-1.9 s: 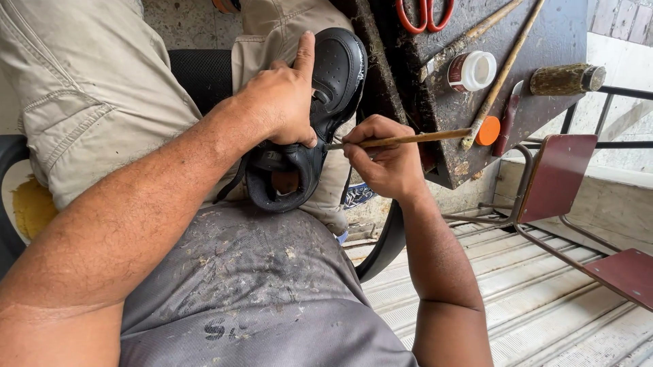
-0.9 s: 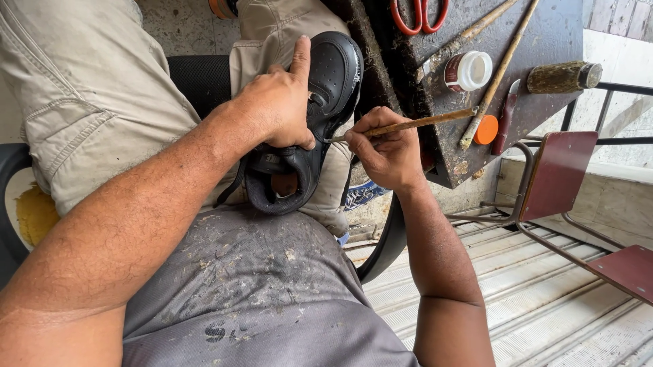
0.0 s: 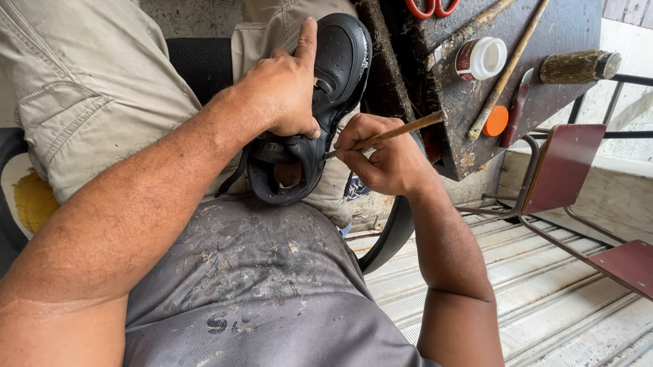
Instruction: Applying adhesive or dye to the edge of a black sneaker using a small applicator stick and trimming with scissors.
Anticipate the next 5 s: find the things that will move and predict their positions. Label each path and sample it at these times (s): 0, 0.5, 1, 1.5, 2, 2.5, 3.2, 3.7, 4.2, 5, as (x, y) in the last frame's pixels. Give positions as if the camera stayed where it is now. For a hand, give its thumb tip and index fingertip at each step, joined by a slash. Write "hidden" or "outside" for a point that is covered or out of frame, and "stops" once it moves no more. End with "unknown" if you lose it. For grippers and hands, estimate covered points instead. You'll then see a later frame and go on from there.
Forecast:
black sneaker: (314, 112) (315, 112) (318, 114) (316, 112) (316, 111) (316, 112) (318, 112) (317, 112) (311, 111) (273, 184)
thin wooden applicator brush: (386, 136) (389, 161) (417, 133) (387, 151) (388, 137) (402, 136) (394, 148) (414, 119) (427, 140) (374, 144)
left hand: (321, 138)/(310, 15) (325, 143)/(307, 16) (311, 154)/(313, 23) (312, 153)/(311, 22) (314, 153)/(310, 21) (314, 154)/(309, 21) (315, 152)/(312, 21) (315, 154)/(310, 21) (318, 145)/(300, 20) (294, 111)/(245, 28)
right hand: (338, 152)/(346, 154) (341, 162)/(348, 166) (357, 137)/(370, 142) (336, 160)/(345, 163) (335, 145)/(346, 148) (350, 130)/(357, 135) (339, 157)/(349, 160) (366, 108)/(371, 118) (365, 137)/(371, 138) (319, 151)/(290, 121)

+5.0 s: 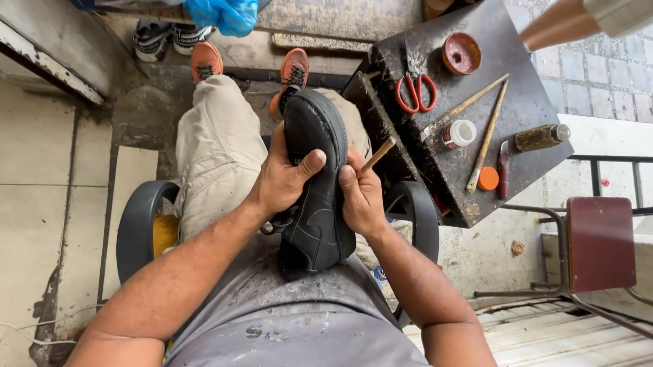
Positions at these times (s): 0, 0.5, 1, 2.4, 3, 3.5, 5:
black sneaker: (317, 189) (309, 201) (308, 197) (314, 173) (342, 122) (325, 124) (328, 165)
thin wooden applicator brush: (375, 158) (379, 156) (380, 119) (363, 125) (389, 96) (375, 120) (322, 226)
left hand: (331, 141)/(306, 112) (320, 176)/(312, 113) (333, 145)/(331, 96) (328, 89)/(317, 50) (319, 191)/(326, 110) (314, 179)/(315, 105) (308, 201)/(331, 154)
right hand: (345, 162)/(328, 149) (350, 159)/(337, 173) (353, 132)/(333, 137) (350, 152)/(316, 139) (375, 120)/(350, 110) (351, 139)/(355, 117) (329, 207)/(328, 188)

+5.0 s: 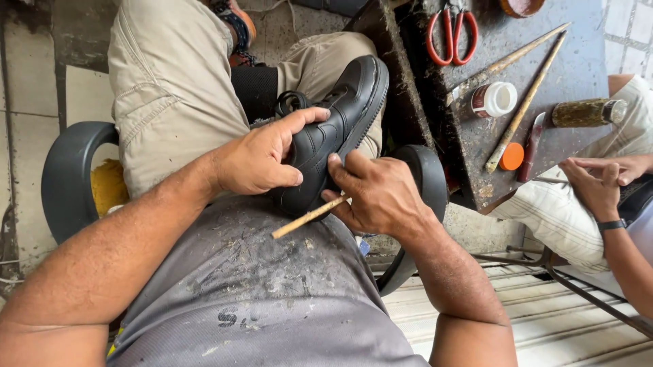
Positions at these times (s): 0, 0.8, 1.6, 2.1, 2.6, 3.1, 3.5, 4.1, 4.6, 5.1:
black sneaker: (329, 135) (334, 134) (349, 124) (302, 163) (325, 188) (330, 203) (333, 196) (341, 51) (279, 21) outside
thin wooden applicator brush: (314, 214) (402, 107) (401, 112) (370, 130) (454, 138) (470, 133) (496, 114) (407, 50) (450, 76) hidden
left hand: (299, 178)/(334, 117) (306, 175)/(343, 110) (312, 199)/(352, 131) (310, 107)/outside (363, 126)/(380, 52) (411, 142)/(436, 73) (410, 138)/(429, 67) outside (286, 96)/outside outside
right hand: (325, 192)/(326, 165) (354, 126)/(374, 119) (354, 161)/(364, 116) (346, 199)/(315, 154) (398, 124)/(380, 92) (433, 113)/(412, 124) (426, 103)/(406, 96) (377, 131)/(340, 104) (384, 104)/(394, 73) unknown

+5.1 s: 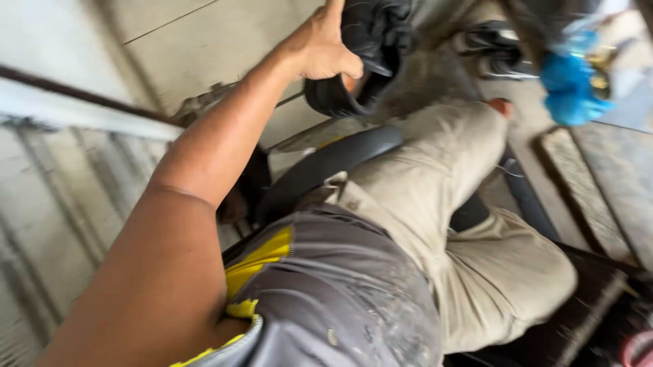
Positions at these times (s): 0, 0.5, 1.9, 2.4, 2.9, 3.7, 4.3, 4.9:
black sneaker: (362, 51) (194, 161) hidden hidden hidden hidden hidden hidden
black sneaker: hidden hidden hidden hidden outside (536, 221) (521, 227) (541, 315)
left hand: (352, 76)/(352, 10) (198, 140)/(176, 136) unknown

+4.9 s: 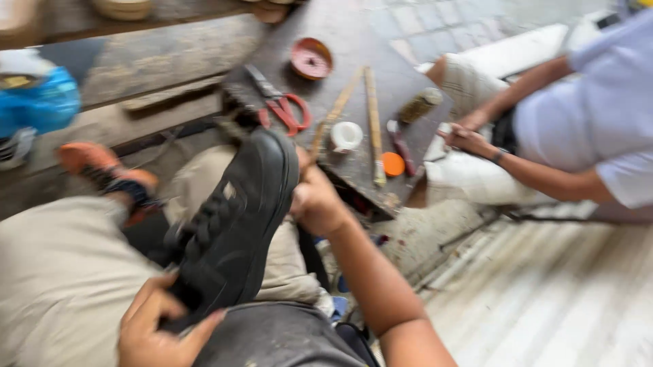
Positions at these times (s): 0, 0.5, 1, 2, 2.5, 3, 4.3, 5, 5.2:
black sneaker: (235, 232) (213, 223) (197, 216) (230, 207) (219, 220) (215, 235) (236, 218) (258, 239) (257, 243)
thin wooden applicator brush: (192, 252) (218, 215) (301, 202) (333, 245) (363, 187) (380, 179) (396, 125) (399, 131) (435, 157)
right hand: (299, 193)/(271, 165) (241, 252)/(194, 214) (284, 190)/(251, 185) (281, 273)/(268, 283) (328, 169)/(331, 169) (342, 171)/(351, 167) (368, 131)/(369, 122) (382, 130)/(390, 129) (433, 144)/(432, 147)

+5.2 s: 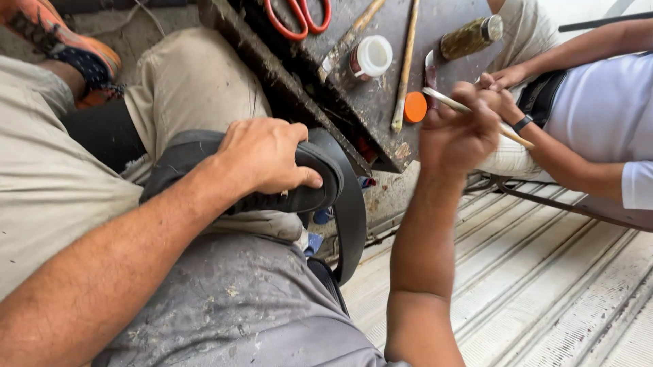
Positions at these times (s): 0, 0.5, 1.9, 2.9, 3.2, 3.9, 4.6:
black sneaker: (240, 178) (230, 183) (224, 179) (224, 179) (224, 182) (227, 186) (213, 231)
thin wooden applicator brush: (477, 117) (434, 223) (393, 227) (397, 237) (398, 238) (387, 228) (341, 195)
left hand: (320, 179)/(301, 144) (320, 185)/(288, 158) (323, 177)/(291, 157) (324, 176)/(293, 156) (323, 179)/(293, 156) (322, 182)/(289, 159) (296, 264)/(296, 207)
right hand: (481, 101)/(479, 104) (384, 202)/(400, 200) (344, 188)/(345, 197) (345, 201)/(341, 214) (346, 199)/(343, 210) (343, 193)/(340, 203) (322, 215)/(302, 215)

